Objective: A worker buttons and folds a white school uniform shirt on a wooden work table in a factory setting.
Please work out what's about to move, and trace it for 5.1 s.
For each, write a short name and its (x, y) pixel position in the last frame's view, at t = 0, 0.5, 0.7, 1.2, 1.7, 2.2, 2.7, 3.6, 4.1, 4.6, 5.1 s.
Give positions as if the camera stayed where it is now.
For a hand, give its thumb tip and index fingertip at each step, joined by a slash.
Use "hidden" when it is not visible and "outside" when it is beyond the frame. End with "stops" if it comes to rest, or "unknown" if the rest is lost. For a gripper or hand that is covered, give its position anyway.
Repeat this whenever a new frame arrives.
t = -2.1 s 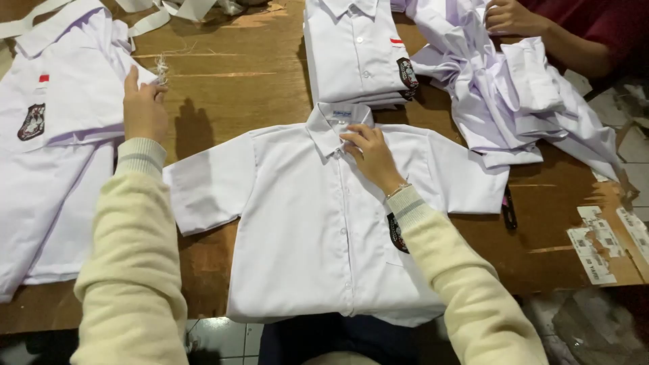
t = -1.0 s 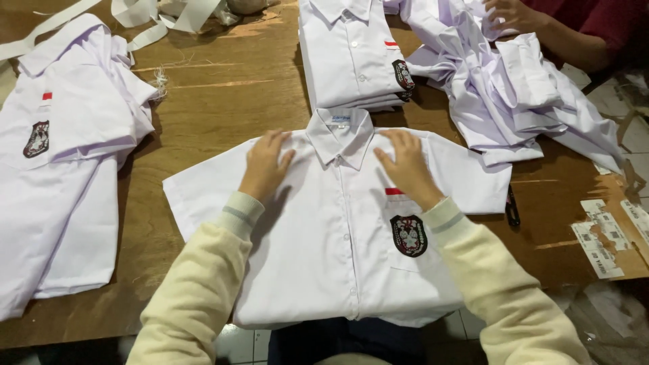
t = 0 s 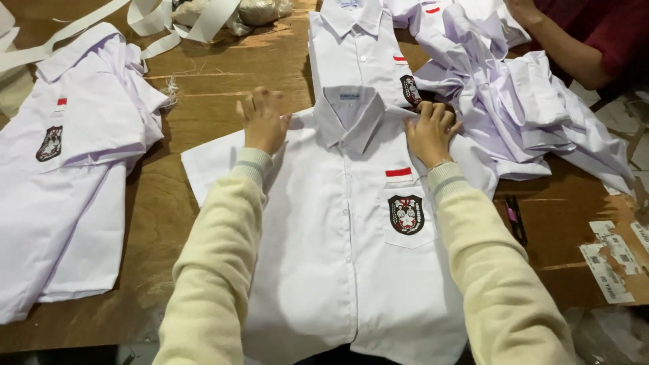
left hand: (288, 117)/(279, 99) (350, 139)/(345, 129) (349, 138)/(344, 136) (337, 150)/(336, 137) (340, 215)/(337, 210) (342, 176)/(340, 174) (345, 179)/(344, 179) (348, 178)/(346, 176) (348, 177)/(347, 174) (350, 173)/(345, 173) (344, 173)/(341, 172)
right hand: (408, 124)/(421, 112) (366, 117)/(364, 103) (364, 113)/(368, 108) (407, 109)/(399, 122) (341, 188)/(354, 179) (356, 178)/(356, 174) (354, 178)/(356, 173) (355, 180)/(356, 170) (354, 176)/(358, 165) (350, 181)/(355, 166) (345, 182)/(355, 165)

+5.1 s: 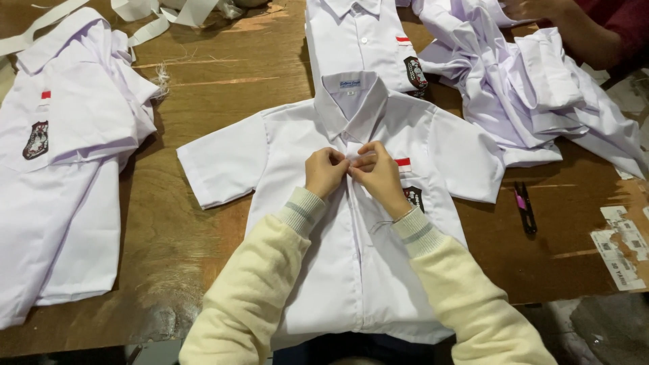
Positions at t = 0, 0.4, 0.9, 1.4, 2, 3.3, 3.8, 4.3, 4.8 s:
left hand: (347, 163)/(343, 161) (343, 165)/(327, 150) (347, 162)/(348, 155) (352, 166)/(341, 158) (352, 166)/(349, 163) (347, 162)/(336, 150) (345, 165)/(338, 152) (338, 157)/(338, 148) (348, 114)/(346, 114)
right hand: (349, 172)/(358, 154) (351, 173)/(362, 153) (350, 168)/(360, 160) (353, 163)/(360, 157) (357, 167)/(364, 159) (355, 166)/(362, 155) (353, 166)/(357, 157) (353, 171)/(354, 161) (360, 252)/(366, 255)

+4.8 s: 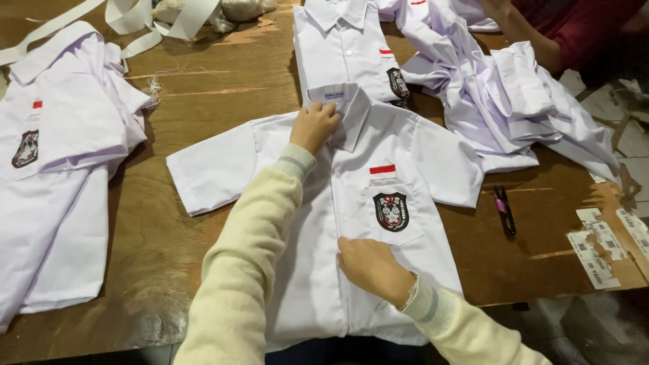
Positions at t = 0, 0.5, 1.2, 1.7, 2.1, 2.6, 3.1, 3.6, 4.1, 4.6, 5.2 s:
left hand: (334, 122)/(331, 123) (330, 138)/(334, 135) (353, 212)/(349, 176) (325, 197)/(326, 176) (343, 282)/(341, 250) (315, 162)/(319, 156) (333, 131)/(334, 128) (330, 139)/(328, 132) (340, 153)/(335, 153) (335, 147)/(329, 147) (339, 223)/(335, 218)
right hand: (344, 256)/(351, 259) (378, 219)/(384, 208) (492, 150)/(520, 130) (451, 172)/(466, 152) (333, 233)/(347, 230) (342, 223)/(352, 226) (342, 228)/(345, 228) (339, 225)/(346, 230) (341, 228)/(349, 230) (342, 228)/(351, 230) (353, 225)/(351, 220)

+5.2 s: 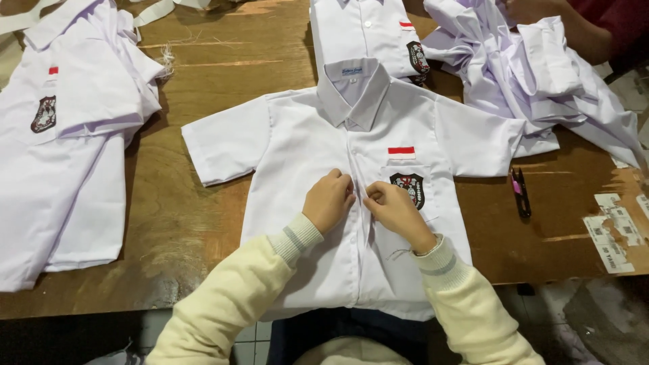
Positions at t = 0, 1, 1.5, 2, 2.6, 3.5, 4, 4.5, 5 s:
left hand: (352, 199)/(348, 193) (358, 196)/(354, 191) (357, 195)/(355, 190) (358, 194)/(357, 188) (363, 191)/(355, 191) (353, 194)/(347, 189) (355, 192)/(340, 179) (364, 201)/(343, 182) (356, 200)/(349, 189)
right hand: (366, 201)/(364, 197) (362, 194)/(363, 188) (364, 195)/(364, 188) (368, 189)/(363, 185) (362, 199)/(369, 182) stops

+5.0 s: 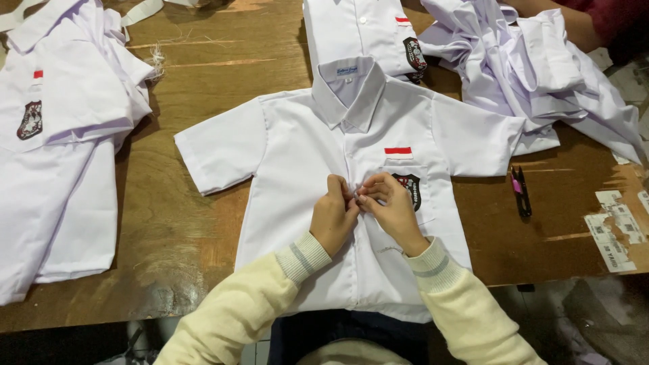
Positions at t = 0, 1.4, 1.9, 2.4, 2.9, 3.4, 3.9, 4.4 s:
left hand: (353, 203)/(346, 192) (358, 197)/(337, 183) (355, 198)/(340, 187) (356, 193)/(332, 178) (350, 192)/(333, 177) (350, 197)/(344, 178) (351, 143)/(346, 133) (347, 107)/(343, 105)
right hand: (359, 199)/(365, 184) (358, 186)/(357, 188) (358, 186)/(358, 189) (359, 189)/(354, 185) (357, 192)/(356, 183) (351, 203)/(355, 191) (345, 227)/(364, 221) (347, 246)/(362, 250)

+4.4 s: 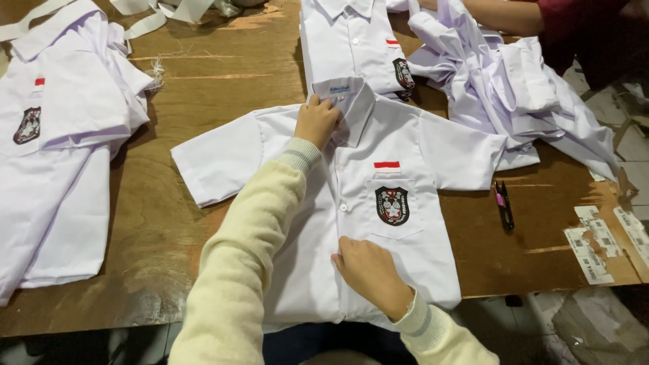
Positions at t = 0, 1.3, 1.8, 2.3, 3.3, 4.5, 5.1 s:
white short-sleeved school uniform shirt: (343, 209) (338, 207) (338, 211) (342, 211) (342, 165) (342, 181) (342, 179)
left hand: (339, 122)/(335, 121) (352, 170)/(350, 143) (319, 134)/(327, 136) (266, 128)/(255, 115) (246, 17)/(235, 14) (337, 210)/(331, 200) (341, 201)/(339, 197)
right hand: (336, 256)/(351, 261) (317, 296)/(321, 241) (338, 277)/(334, 223) (411, 122)/(421, 102) (443, 25)/(447, 23) (337, 209)/(353, 202) (352, 195)/(357, 192)

